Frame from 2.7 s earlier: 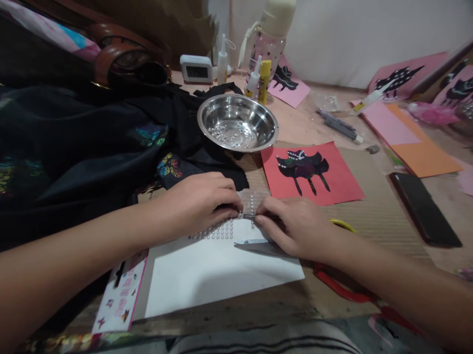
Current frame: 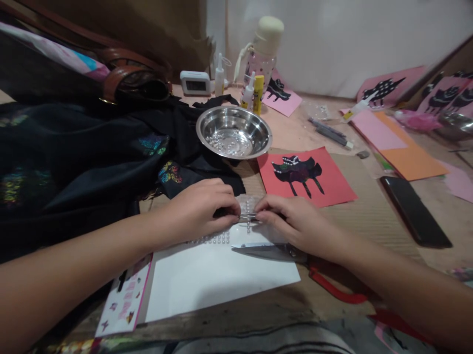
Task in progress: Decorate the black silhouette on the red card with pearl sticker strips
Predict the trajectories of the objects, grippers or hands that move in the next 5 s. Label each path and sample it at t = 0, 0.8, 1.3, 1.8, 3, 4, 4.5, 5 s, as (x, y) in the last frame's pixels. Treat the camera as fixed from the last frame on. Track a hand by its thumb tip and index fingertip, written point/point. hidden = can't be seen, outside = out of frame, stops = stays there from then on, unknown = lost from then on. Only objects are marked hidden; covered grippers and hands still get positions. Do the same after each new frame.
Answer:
scissors with red and yellow handles: (293, 256) (294, 253) (291, 247) hidden (288, 224) (299, 246) stops
pearl sticker sheet: (192, 242) (191, 242) (191, 242) (190, 240) (189, 241) (228, 226) stops
thin metal tweezers: (253, 217) (295, 214) stops
short pearl sticker strip: hidden hidden hidden hidden hidden (330, 237) (320, 236) (328, 215)
left hand: (237, 217)/(239, 218) (237, 216)/(240, 218) (235, 215)/(241, 217) (235, 213)/(237, 215) (235, 212)/(236, 214) (332, 229)/(321, 232) (316, 237)/(316, 236) (301, 224)/(296, 222)
right hand: (258, 213)/(255, 217) (326, 265)/(304, 244) (330, 263)/(298, 239) unknown

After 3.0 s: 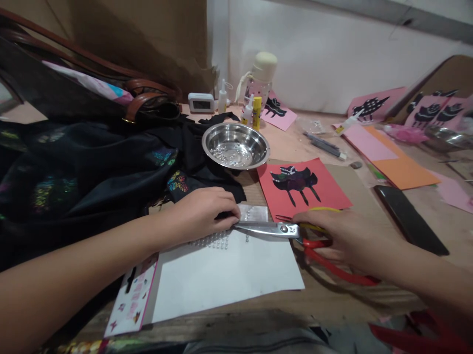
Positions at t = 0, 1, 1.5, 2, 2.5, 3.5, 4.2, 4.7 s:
scissors with red and yellow handles: (287, 230) (295, 252) stops
pearl sticker sheet: (194, 245) (231, 227) (231, 227) (231, 227) hidden hidden hidden hidden
short pearl sticker strip: hidden (317, 238) (310, 239) (316, 220) (296, 191) (275, 184) stops
left hand: (236, 218)/(237, 220) (322, 229)/(314, 233) (310, 239)/(310, 238) (297, 228)/(293, 227) (278, 224)/(275, 218) (268, 220)/(275, 219) (271, 223)/(275, 220) (273, 222)/(275, 220)
right hand: (308, 245)/(289, 223) (345, 247)/(343, 241) (331, 247)/(329, 248) (332, 218)/(323, 223) (306, 192)/(300, 195) (287, 180)/(281, 185) (289, 182)/(282, 184) (294, 184)/(282, 184)

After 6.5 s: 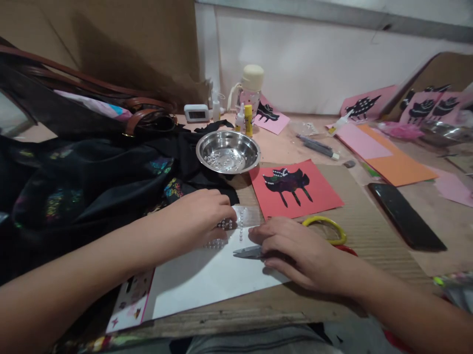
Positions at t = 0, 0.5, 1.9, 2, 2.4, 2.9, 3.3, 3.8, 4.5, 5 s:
scissors with red and yellow handles: (285, 252) (285, 252) (288, 251) (292, 247) (309, 231) (292, 226) (281, 222) (292, 227) (284, 259) (317, 241)
pearl sticker sheet: (201, 246) (215, 244) (197, 238) (196, 238) (195, 238) (195, 239) (195, 238) (194, 239) (245, 221) (245, 221)
short pearl sticker strip: hidden hidden hidden hidden hidden hidden hidden hidden (260, 213) (265, 233)
left hand: (228, 232)/(235, 223) (235, 218)/(227, 227) (233, 210)/(233, 215) (232, 209)/(232, 214) (231, 209)/(232, 214) (232, 210)/(232, 213) (232, 212)/(233, 215) (232, 204)/(231, 209) (261, 213)/(262, 217) (260, 234)/(261, 235)
right hand: (269, 263)/(264, 259) (264, 270)/(261, 259) (326, 260)/(298, 239) unknown

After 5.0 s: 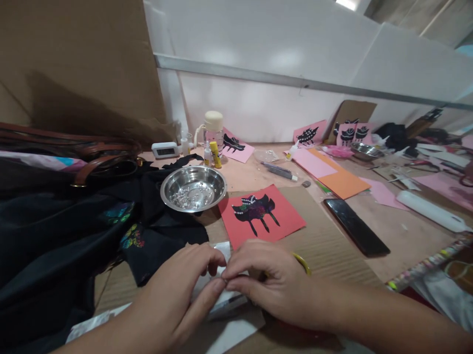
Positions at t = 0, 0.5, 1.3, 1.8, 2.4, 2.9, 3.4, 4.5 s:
short pearl sticker strip: (223, 278) (256, 238) (267, 193) (267, 193) (266, 194) (269, 196) (264, 196) (264, 195)
left hand: (220, 280)/(224, 278) (228, 286)/(233, 261) (230, 269)/(235, 240) (227, 269)/(232, 242) stops
right hand: (224, 289)/(222, 287) (256, 236)/(254, 239) (270, 193)/(265, 194) unknown

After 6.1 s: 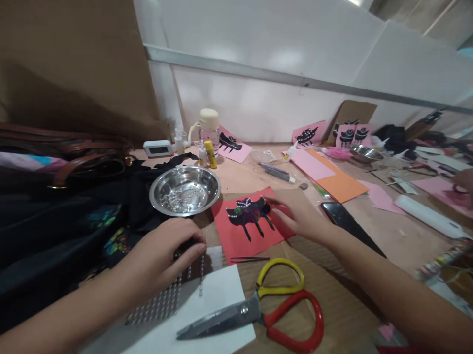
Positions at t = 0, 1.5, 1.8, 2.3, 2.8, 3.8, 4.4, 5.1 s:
scissors with red and yellow handles: (245, 310) (245, 310) (245, 310) (245, 310) (248, 307) (268, 255) (248, 255) hidden
pearl sticker sheet: (159, 303) (149, 319) (146, 312) (160, 303) (144, 309) (137, 311) (135, 315) (133, 316)
left hand: (202, 242)/(204, 248) (190, 270)/(190, 272) (186, 261)/(190, 265) (184, 260)/(192, 259) (188, 256)/(192, 261) (187, 258)/(189, 262) (188, 259)/(190, 261) (189, 263)/(191, 265)
right hand: (273, 209)/(263, 199) (232, 316)/(216, 316) (233, 320)/(215, 319) (223, 308)/(219, 309) (283, 311)/(254, 291) (278, 273)/(264, 263) (264, 270)/(252, 254) unknown

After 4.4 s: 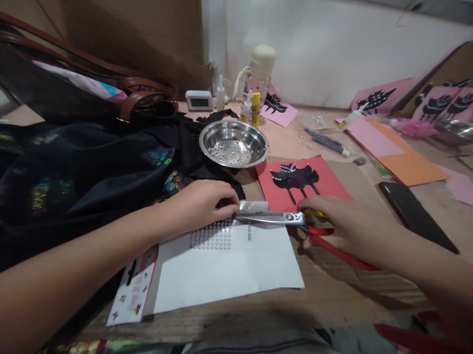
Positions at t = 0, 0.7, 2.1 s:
scissors with red and yellow handles: (290, 217) hidden (293, 257)
pearl sticker sheet: (197, 240) (195, 240) (218, 242)
left hand: (238, 208)/(238, 210) (239, 211)/(239, 214) (256, 202)/(255, 210)

